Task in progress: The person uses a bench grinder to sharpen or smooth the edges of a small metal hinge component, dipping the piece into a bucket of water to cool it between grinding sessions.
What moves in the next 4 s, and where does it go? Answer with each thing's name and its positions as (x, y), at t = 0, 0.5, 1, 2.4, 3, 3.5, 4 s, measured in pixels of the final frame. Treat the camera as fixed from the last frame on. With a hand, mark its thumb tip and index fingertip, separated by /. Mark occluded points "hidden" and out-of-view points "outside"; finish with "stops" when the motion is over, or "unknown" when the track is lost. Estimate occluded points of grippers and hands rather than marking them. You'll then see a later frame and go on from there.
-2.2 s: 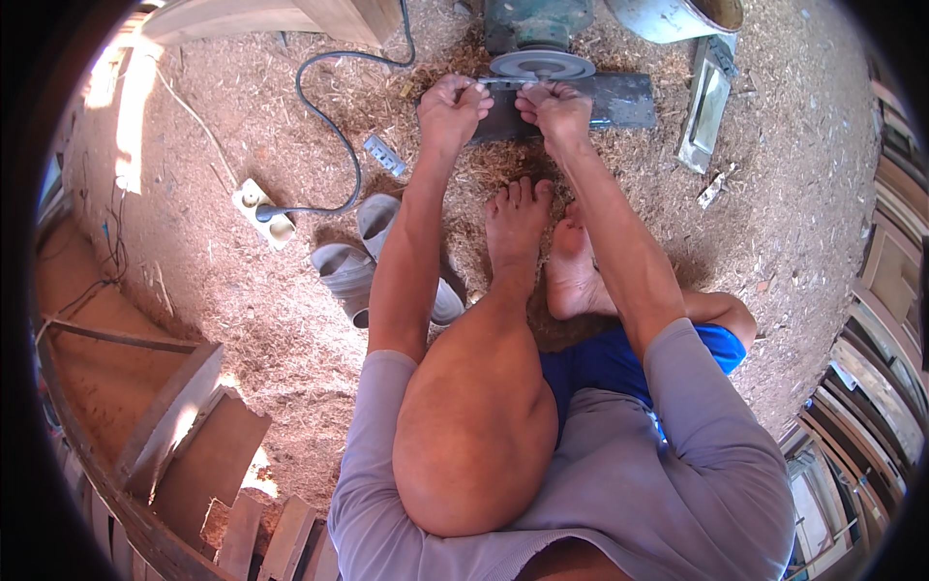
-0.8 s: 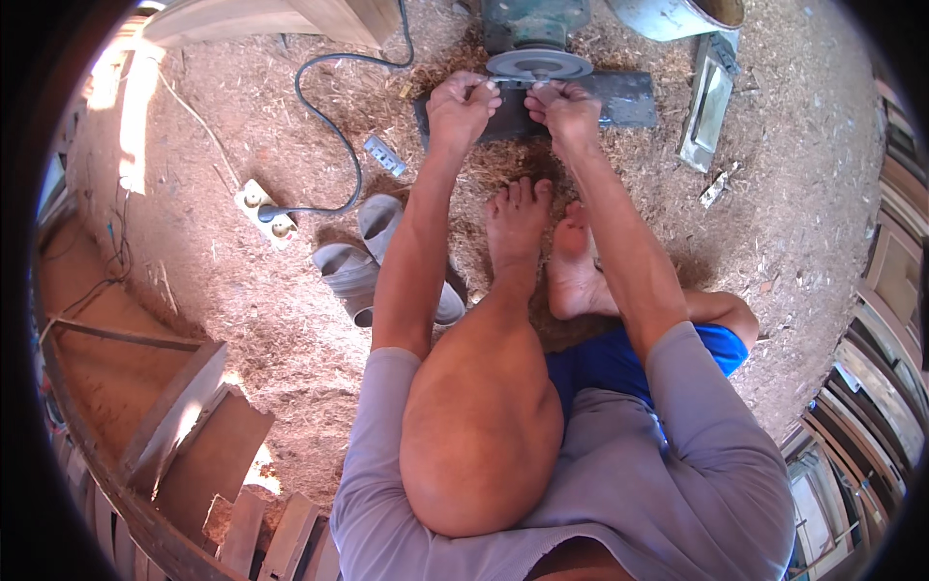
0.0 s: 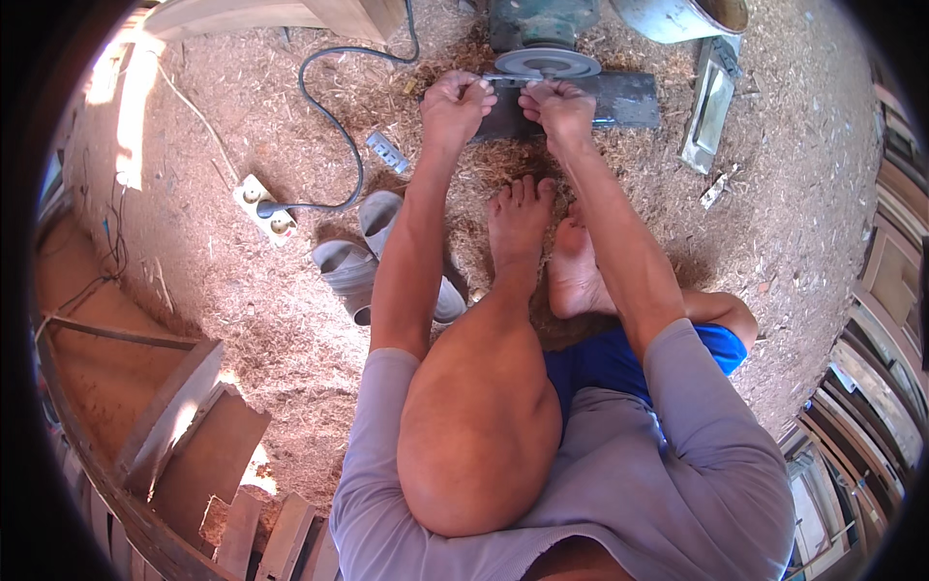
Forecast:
small flat slotted metal plate: (509, 81) (518, 80) (511, 81) (630, 200) (614, 185) (587, 201) (614, 186)
left hand: (484, 81)/(483, 83) (493, 82)/(491, 83) (485, 81)/(483, 82) (606, 173)/(610, 164) (592, 165)/(596, 156) (573, 166)/(590, 144) (607, 200)/(620, 159)
right hand: (532, 83)/(533, 86) (542, 83)/(540, 86) (532, 82)/(531, 86) (654, 254)/(660, 231) (635, 234)/(639, 215) (607, 210)/(603, 197) (625, 207)/(623, 192)

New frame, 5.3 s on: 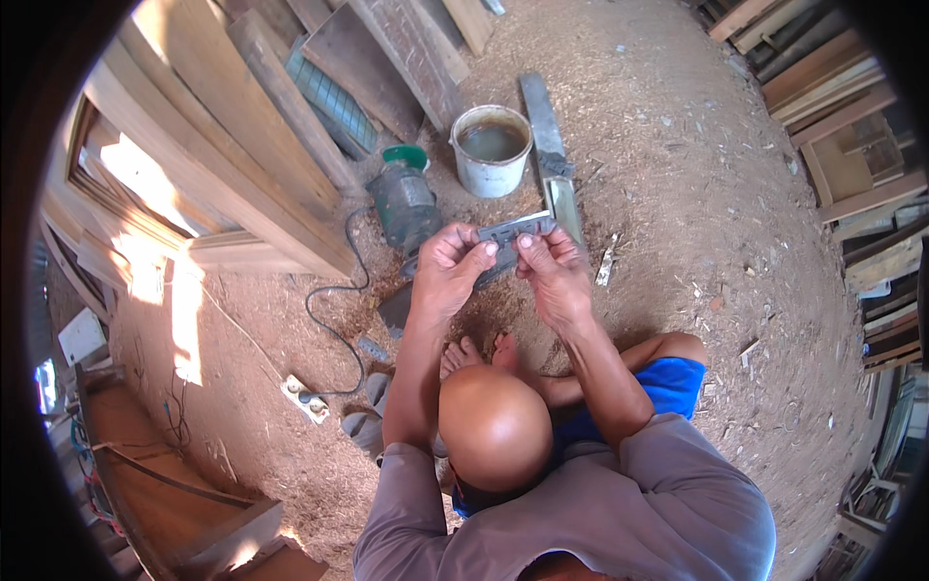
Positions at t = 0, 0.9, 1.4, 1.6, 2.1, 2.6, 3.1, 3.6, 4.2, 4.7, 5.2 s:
small flat slotted metal plate: (515, 229) (723, 250) (716, 252) (711, 251) (710, 246) (713, 280) (705, 266) (702, 265) (710, 278) (682, 293) (679, 299)
left hand: (490, 245)/(485, 242) (692, 248)/(691, 237) (687, 251)/(689, 238) (684, 249)/(686, 237) (676, 246)/(678, 234) (707, 314)/(712, 248) (712, 298)/(711, 260) (709, 293)/(704, 259) (707, 325)/(709, 242) (671, 280)/(699, 268) (677, 288)/(689, 279)
right hand: (524, 239)/(528, 237) (748, 268)/(741, 263) (737, 267)/(729, 264) (733, 265)/(725, 262) (735, 265)/(728, 260) (733, 264)/(721, 266) (713, 260)/(703, 261) (712, 259)/(699, 263) (724, 277)/(709, 268) (694, 289)/(678, 285) (692, 290)/(676, 295)

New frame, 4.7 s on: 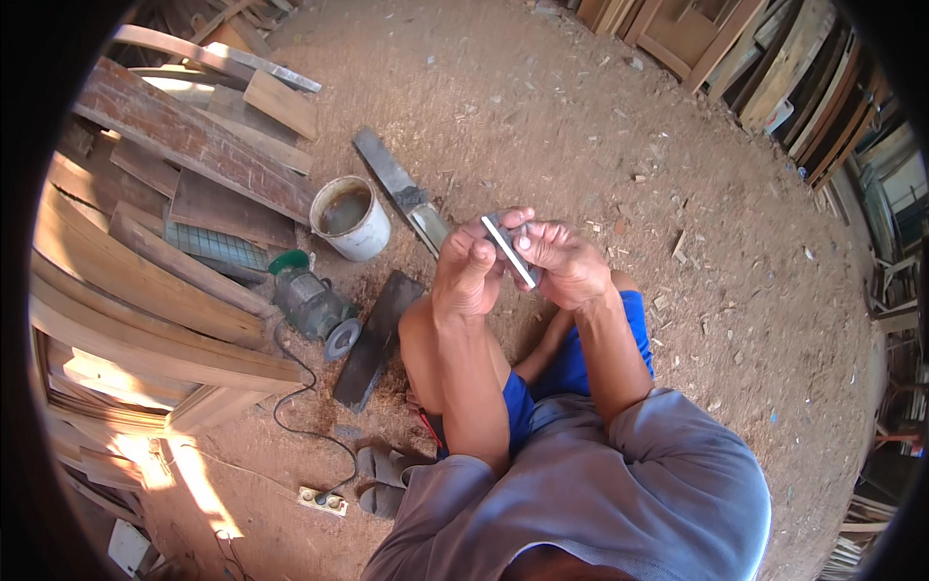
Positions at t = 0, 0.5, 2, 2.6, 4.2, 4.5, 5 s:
small flat slotted metal plate: (511, 251) (511, 258) (505, 237) (497, 212) stops
left hand: (477, 250)/(515, 220) (491, 252)/(513, 235) (491, 247)/(510, 200) (478, 217)/(470, 217) (457, 223)/(464, 224) (463, 223)/(471, 228) (467, 226)/(473, 226)
right hand: (524, 240)/(510, 246) (521, 242)/(511, 255) (518, 223)/(509, 229) (529, 215)/(525, 217) (526, 204)/(521, 206) (522, 205)/(516, 205) (516, 206)/(514, 209)

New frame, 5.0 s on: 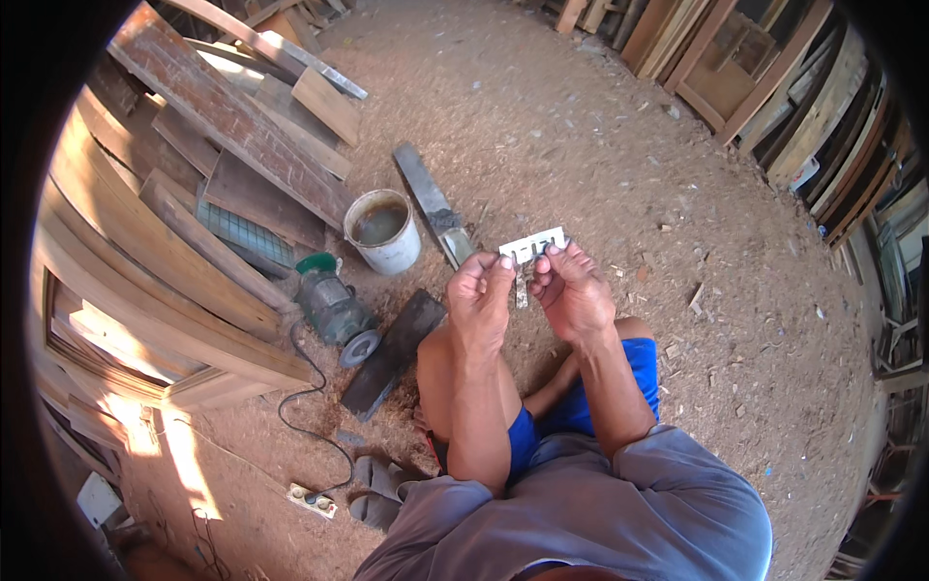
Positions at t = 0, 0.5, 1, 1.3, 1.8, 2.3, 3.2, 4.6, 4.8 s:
small flat slotted metal plate: (533, 245) (525, 243) (551, 271) (517, 330) (485, 361) (408, 228) (372, 222) (394, 367) (388, 364)
left hand: (505, 259)/(510, 260) (439, 284)/(434, 268) (436, 360)/(424, 329) (446, 344)/(437, 314) (425, 340)/(415, 313) (375, 416)/(377, 407) (400, 438)/(399, 429) (387, 379)/(384, 381) (380, 377)/(378, 379)
right hand: (553, 247)/(550, 249) (546, 235)/(546, 238) (553, 253)/(541, 249) (513, 322)/(509, 329) (488, 362)/(488, 361) (411, 237)/(408, 232) (378, 223)/(382, 215) (405, 362)/(408, 359) (397, 360)/(399, 357)

